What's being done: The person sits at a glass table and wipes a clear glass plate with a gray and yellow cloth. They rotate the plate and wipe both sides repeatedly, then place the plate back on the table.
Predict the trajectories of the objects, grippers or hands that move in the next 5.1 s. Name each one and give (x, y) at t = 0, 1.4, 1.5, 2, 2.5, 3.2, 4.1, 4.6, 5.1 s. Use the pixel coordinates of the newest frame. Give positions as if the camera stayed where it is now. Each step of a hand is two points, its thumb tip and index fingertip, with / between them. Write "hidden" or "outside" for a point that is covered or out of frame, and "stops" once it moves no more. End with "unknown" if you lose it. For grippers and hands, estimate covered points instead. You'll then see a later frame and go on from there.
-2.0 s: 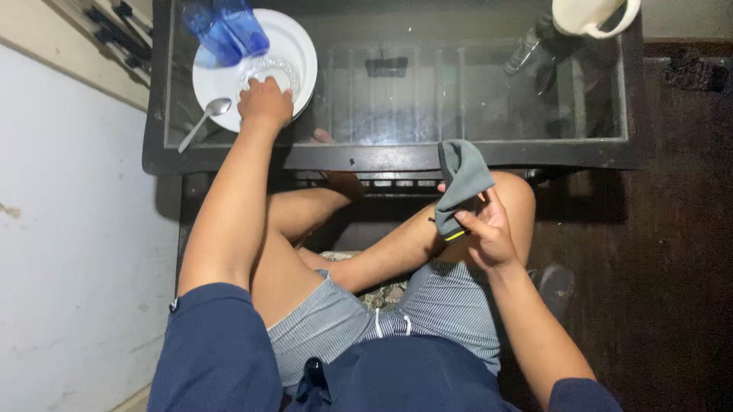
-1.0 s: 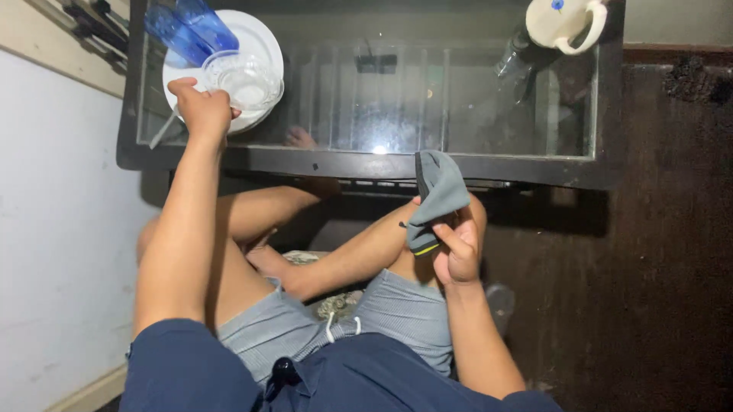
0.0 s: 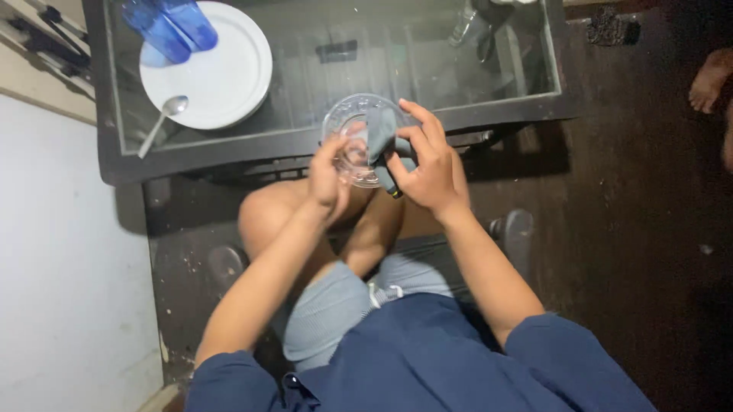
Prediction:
clear glass plate: (366, 140) (428, 250) (422, 249) (420, 251) (418, 251) (412, 250) (416, 251) (411, 245) (411, 238)
gray and yellow cloth: (387, 147) (428, 256) (417, 250) (418, 250) (424, 239) (405, 256) (425, 230) (417, 244) (418, 241)
left hand: (348, 137)/(356, 128) (401, 250)/(422, 220) (390, 255)/(411, 225) (400, 255)/(423, 230) (398, 250)/(425, 229) (385, 252)/(409, 224) (396, 246)/(412, 220) (399, 242)/(416, 226) (402, 239)/(411, 217)
right hand: (389, 149)/(396, 140) (425, 283)/(424, 244) (416, 280)/(408, 252) (413, 255)/(419, 225) (419, 241)/(421, 212) (405, 268)/(396, 239) (420, 234)/(416, 208) (412, 252)/(407, 224) (413, 251)/(408, 223)

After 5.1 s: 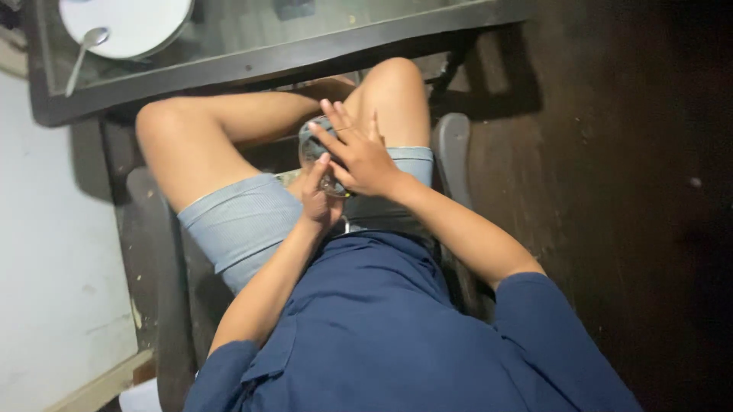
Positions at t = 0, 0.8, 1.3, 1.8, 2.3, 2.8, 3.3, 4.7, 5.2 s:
clear glass plate: (328, 156) (328, 157) (326, 157) (326, 158) (327, 157) (323, 160) (322, 157) (341, 112) (300, 54)
gray and yellow cloth: (326, 149) (328, 145) (332, 145) (330, 147) (330, 146) (319, 152) (322, 150) (342, 103) (309, 37)
left hand: (315, 153)/(327, 135) (311, 148)/(350, 162) (319, 152)/(326, 131) (320, 155)/(328, 135) (323, 160)/(333, 140) (316, 157)/(323, 137) (312, 155)/(319, 133) (333, 104)/(310, 60) (334, 67)/(320, 6)
right hand: (326, 164)/(308, 127) (328, 168)/(310, 125) (328, 150)/(317, 116) (334, 149)/(315, 118) (331, 146)/(316, 115) (322, 161)/(302, 131) (322, 163)/(301, 132) (363, 98)/(350, 83) (343, 26)/(305, 29)

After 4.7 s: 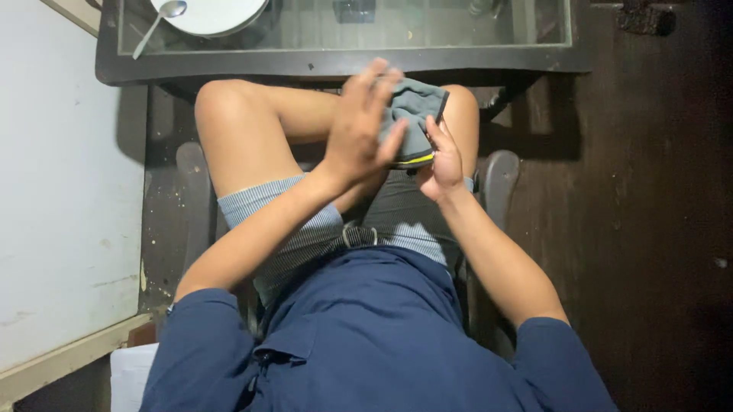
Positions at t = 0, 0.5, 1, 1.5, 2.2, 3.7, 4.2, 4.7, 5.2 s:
clear glass plate: (403, 126) (377, 63) (387, 57) (387, 70) (411, 56) (401, 61) (394, 66) (385, 84) (410, 55)
gray and yellow cloth: (410, 118) (391, 49) (392, 45) (394, 43) (386, 46) (382, 38) (384, 48) (389, 49) (394, 38)
left hand: (405, 119)/(396, 74) (407, 82)/(410, 22) (414, 85)/(409, 30) (408, 65)/(405, 20) (391, 37)/(382, 39) (365, 16)/(375, 15) (375, 39)/(375, 25) (385, 43)/(388, 30) (388, 29)/(387, 22)
right hand: (429, 117)/(418, 100) (427, 45)/(386, 40) (424, 39)/(400, 32) (423, 59)/(411, 49) (443, 37)/(427, 33) (431, 33)/(417, 34) (426, 36)/(414, 38) (400, 55)/(392, 57) (440, 26)/(432, 24)

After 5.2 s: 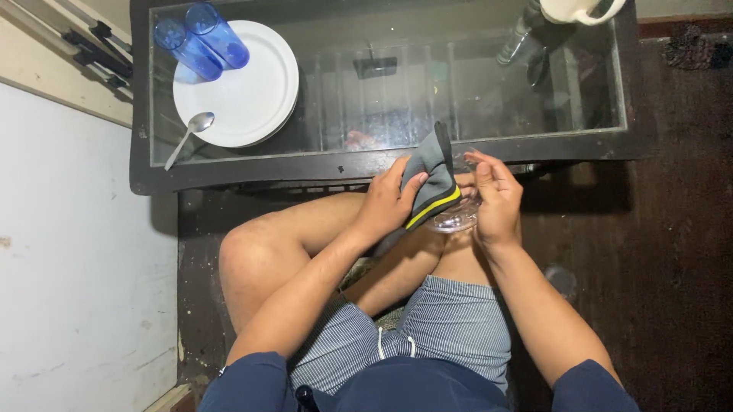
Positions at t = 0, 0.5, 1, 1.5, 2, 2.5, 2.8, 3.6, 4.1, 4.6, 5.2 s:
clear glass plate: (448, 193) (449, 188) (434, 213) (445, 193) (435, 211) (467, 179) (444, 195) (442, 207) (450, 193) (432, 222) (418, 178)
gray and yellow cloth: (431, 180) (426, 188) (428, 189) (426, 187) (432, 186) (437, 187) (426, 186) (432, 183) (430, 190) (425, 198) (396, 165)
left hand: (424, 173)/(421, 161) (420, 183)/(415, 177) (420, 181)/(416, 175) (418, 183)/(411, 176) (423, 178)/(417, 177) (431, 186)/(424, 179) (419, 184)/(408, 182) (422, 176)/(414, 179) (426, 190)/(413, 185) (421, 191)/(407, 192) (389, 154)/(386, 146)
right hand: (481, 164)/(470, 155) (485, 168)/(476, 156) (455, 178)/(445, 174) (479, 167)/(468, 157) (453, 175)/(444, 171) (509, 158)/(498, 147) (475, 166)/(465, 158) (465, 168)/(455, 163) (487, 164)/(477, 157) (449, 181)/(440, 189) (418, 207)/(426, 170)

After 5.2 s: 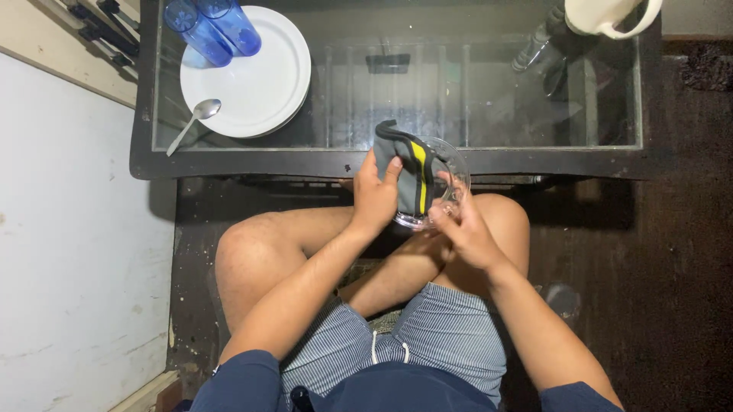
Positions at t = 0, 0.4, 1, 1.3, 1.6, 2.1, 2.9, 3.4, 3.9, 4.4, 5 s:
clear glass plate: (428, 184) (442, 189) (426, 220) (415, 249) (420, 241) (447, 210) (457, 195) (442, 206) (430, 210) (434, 204) (449, 205)
gray and yellow cloth: (407, 169) (425, 182) (420, 194) (430, 216) (435, 210) (439, 188) (442, 197) (440, 211) (435, 212) (436, 192) (443, 181)
left hand: (400, 158)/(398, 149) (417, 174)/(414, 167) (417, 183)/(406, 185) (425, 207)/(414, 202) (429, 203)/(413, 199) (429, 182)/(411, 187) (441, 201)/(413, 155) (449, 226)/(439, 175) (438, 229)/(439, 177) (444, 196)/(438, 149) (438, 176)/(434, 150)
right hand: (427, 215)/(437, 177) (469, 191)/(463, 179) (442, 206)/(442, 191) (436, 229)/(426, 217) (449, 220)/(440, 219) (477, 192)/(472, 174) (487, 181)/(472, 173) (472, 189)/(458, 174) (462, 194)/(442, 181) (469, 195)/(451, 185) (481, 198)/(464, 184)

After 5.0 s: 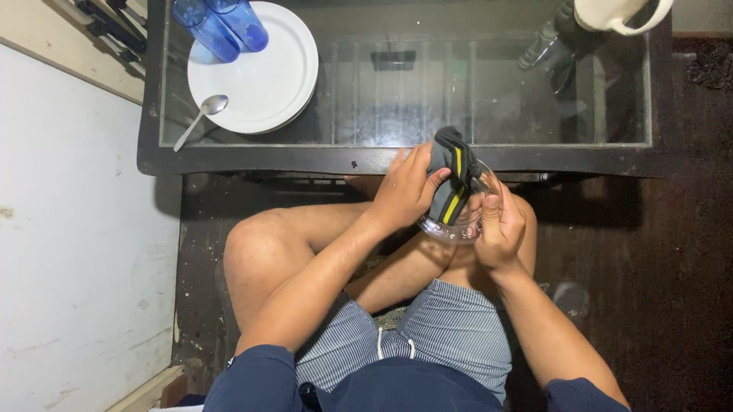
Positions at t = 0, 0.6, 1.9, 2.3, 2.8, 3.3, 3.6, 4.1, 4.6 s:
clear glass plate: (457, 201) (466, 201) (458, 190) (453, 190) (444, 197) (430, 222) (419, 242) (430, 234) (444, 225)
gray and yellow cloth: (451, 177) (451, 183) (437, 201) (430, 200) (425, 196) (420, 208) (423, 217) (433, 206) (436, 195)
left hand: (447, 173)/(443, 146) (446, 168)/(439, 179) (449, 194)/(443, 193) (443, 194)/(435, 186) (430, 189)/(427, 181) (420, 196)/(419, 189) (415, 216)/(410, 212) (415, 210)/(417, 204) (421, 197)/(432, 186)
right hand: (490, 195)/(473, 181) (509, 188)/(490, 172) (494, 179)/(485, 172) (487, 180)/(480, 174) (471, 187)/(466, 182) (451, 201)/(447, 195) (438, 218)/(438, 218) (447, 208)/(452, 221) (468, 193)/(459, 188)

